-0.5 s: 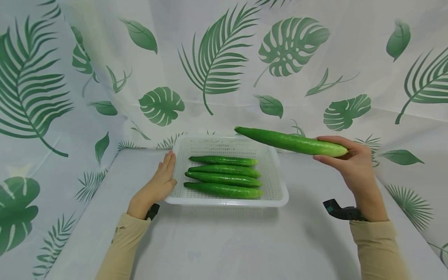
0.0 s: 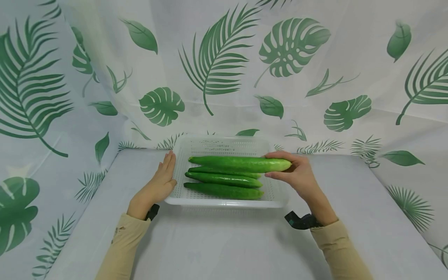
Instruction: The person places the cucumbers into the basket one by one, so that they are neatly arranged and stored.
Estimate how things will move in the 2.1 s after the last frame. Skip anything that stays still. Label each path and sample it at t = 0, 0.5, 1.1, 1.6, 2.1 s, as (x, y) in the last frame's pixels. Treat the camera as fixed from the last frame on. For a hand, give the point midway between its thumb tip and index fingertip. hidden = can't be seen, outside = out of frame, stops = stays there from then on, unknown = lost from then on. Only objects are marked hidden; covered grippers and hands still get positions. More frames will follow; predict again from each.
long green cucumber: (240, 164) (227, 190) (227, 191) (225, 194) (221, 196)
right hand: (274, 165) (252, 188) (253, 189) (264, 192) (263, 195)

